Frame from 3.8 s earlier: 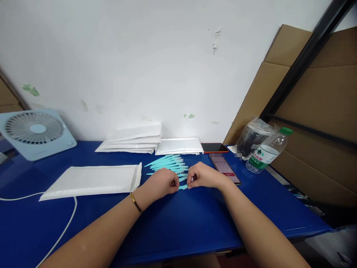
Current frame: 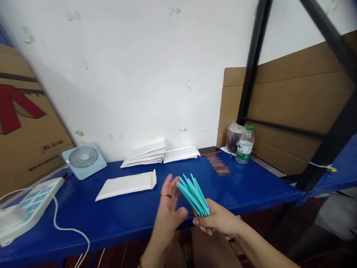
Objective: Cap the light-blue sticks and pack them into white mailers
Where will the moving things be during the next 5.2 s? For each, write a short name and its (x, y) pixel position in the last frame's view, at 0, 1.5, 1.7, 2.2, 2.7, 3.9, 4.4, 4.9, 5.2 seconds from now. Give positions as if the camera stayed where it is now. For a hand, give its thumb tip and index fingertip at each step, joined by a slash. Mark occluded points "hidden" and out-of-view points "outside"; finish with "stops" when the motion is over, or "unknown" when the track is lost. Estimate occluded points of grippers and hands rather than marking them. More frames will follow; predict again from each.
white bubble mailer: (128, 184) (161, 176) (164, 175) (178, 173) (176, 172) (145, 142) (148, 146) stops
white bubble mailer: (181, 153) (181, 153) (181, 153) (181, 153) (181, 153) (181, 153) (178, 152) (180, 157) (179, 175)
bunch of light-blue sticks: (194, 197) (192, 170) (190, 167) (186, 157) hidden hidden hidden hidden hidden
right hand: (196, 224)/(198, 220) (205, 174)/(203, 171) (206, 165)/(202, 163) (180, 150)/(183, 153) (177, 148)/(177, 147) (160, 137)/(163, 136) (193, 147)/(196, 147) (198, 162)/(193, 160) (202, 190)/(195, 190)

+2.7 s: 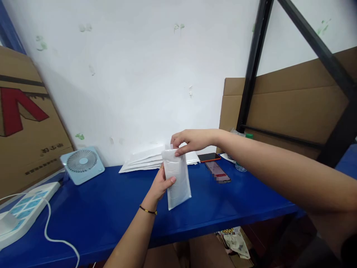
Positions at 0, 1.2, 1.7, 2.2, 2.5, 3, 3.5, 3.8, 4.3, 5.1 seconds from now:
white bubble mailer: (177, 179) (146, 147) (148, 151) stops
white bubble mailer: (192, 157) (192, 157) (178, 157) (181, 163) (180, 181) (167, 158) (137, 170) (120, 180) (100, 182) (120, 187)
bunch of light-blue sticks: hidden hidden hidden hidden hidden (188, 185) (182, 176) (182, 183) (176, 187) (185, 184)
left hand: (178, 177)/(175, 161) (130, 149)/(126, 148) (145, 153)/(143, 149) (172, 162)/(183, 165) (167, 170)/(174, 168) (172, 159)/(169, 154) (142, 167)/(137, 164) (124, 177)/(121, 172) (107, 177)/(102, 175) (178, 197)/(179, 195)
right hand: (179, 155)/(179, 154) (160, 141)/(164, 141) (193, 152)/(197, 153) (199, 169)/(194, 166) (203, 198)/(196, 199) (190, 175)/(185, 175) (193, 166)/(192, 172) (191, 167)/(192, 173) (174, 184)/(175, 182) (194, 176)/(193, 177)

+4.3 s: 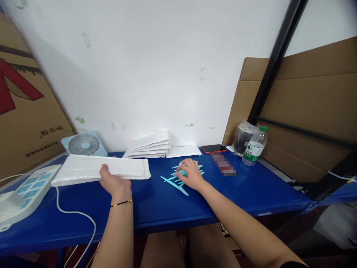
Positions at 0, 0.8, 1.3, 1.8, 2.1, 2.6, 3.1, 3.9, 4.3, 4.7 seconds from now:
white bubble mailer: (100, 170) (121, 176) stops
bunch of light-blue sticks: (180, 178) (189, 175) stops
left hand: (109, 165)/(103, 162) (181, 187)/(183, 186) (178, 164)/(177, 165) (175, 162)/(174, 163) (179, 165)/(177, 166) (176, 165)/(173, 165) (175, 167)/(173, 167) (181, 173)/(177, 173) (180, 171)/(177, 172) (177, 167)/(174, 170)
right hand: (178, 175)/(179, 173) (199, 168)/(197, 169) (192, 164)/(193, 163) (196, 163)/(197, 162) (199, 168)/(200, 167) (200, 162)/(201, 161) (198, 165)/(199, 165) (194, 169)/(195, 169) (193, 170)/(193, 171) (194, 167)/(194, 168)

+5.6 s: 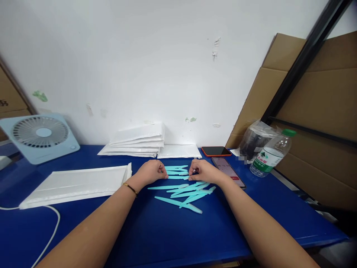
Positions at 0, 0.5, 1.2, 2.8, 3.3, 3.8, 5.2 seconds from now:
left hand: (168, 177)/(163, 176) (168, 186)/(164, 184) (170, 179)/(165, 177) unknown
right hand: (191, 179)/(192, 176) (190, 179)/(191, 178) (190, 178)/(190, 178) (204, 180)/(202, 177) (203, 180)/(201, 177) (199, 183)/(198, 180) (204, 186)/(202, 184)

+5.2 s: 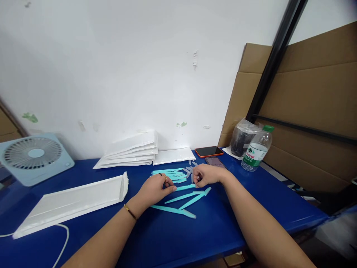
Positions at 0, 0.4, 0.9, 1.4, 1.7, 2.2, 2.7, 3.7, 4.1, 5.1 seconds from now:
bunch of light-blue sticks: (175, 181) (175, 181) (175, 181) (175, 181) (175, 181) (175, 181) (177, 183) (176, 200) stops
single light-blue stick: (174, 211) (174, 211) (174, 211) (174, 211) (174, 211) (180, 194) hidden hidden hidden hidden
small clear caps: (189, 171) (189, 171) (189, 171) (189, 171) (189, 171) (189, 171) (194, 176) (194, 184) stops
left hand: (176, 188)/(173, 188) (168, 183)/(166, 179) (166, 185)/(163, 186) (180, 196)/(176, 196) (167, 187)/(165, 185) (175, 194)/(170, 195) (179, 197)/(174, 175) (166, 176)/(166, 178) (166, 176)/(166, 177) (164, 181)/(162, 182)
right hand: (199, 187)/(197, 186) (196, 179)/(196, 176) (195, 183)/(197, 180) (199, 197)/(198, 192) (197, 179)/(197, 176) (193, 201)/(194, 196) (199, 164)/(189, 162) (183, 170)/(183, 169) (180, 176)/(179, 174) (189, 172)/(186, 172)

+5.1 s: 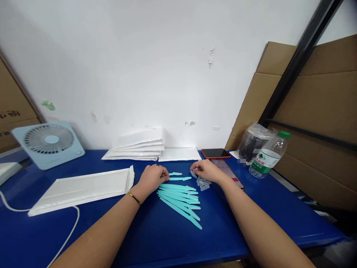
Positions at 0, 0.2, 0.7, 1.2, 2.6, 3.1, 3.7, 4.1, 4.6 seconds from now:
left hand: (169, 178)/(167, 179) (168, 178)/(166, 178) (170, 177)/(170, 178) (171, 179)/(168, 181) (173, 183)/(171, 184) (170, 177)/(169, 177) (175, 179)/(177, 180) (172, 178)/(173, 179) (173, 178)/(173, 179)
right hand: (195, 172)/(191, 172) (195, 175)/(193, 175) (194, 169)/(192, 170) (196, 174)/(195, 174) (196, 184)/(194, 183) (202, 181)/(198, 180) (205, 186)/(199, 181) (202, 186)/(200, 184) (197, 178)/(196, 175)

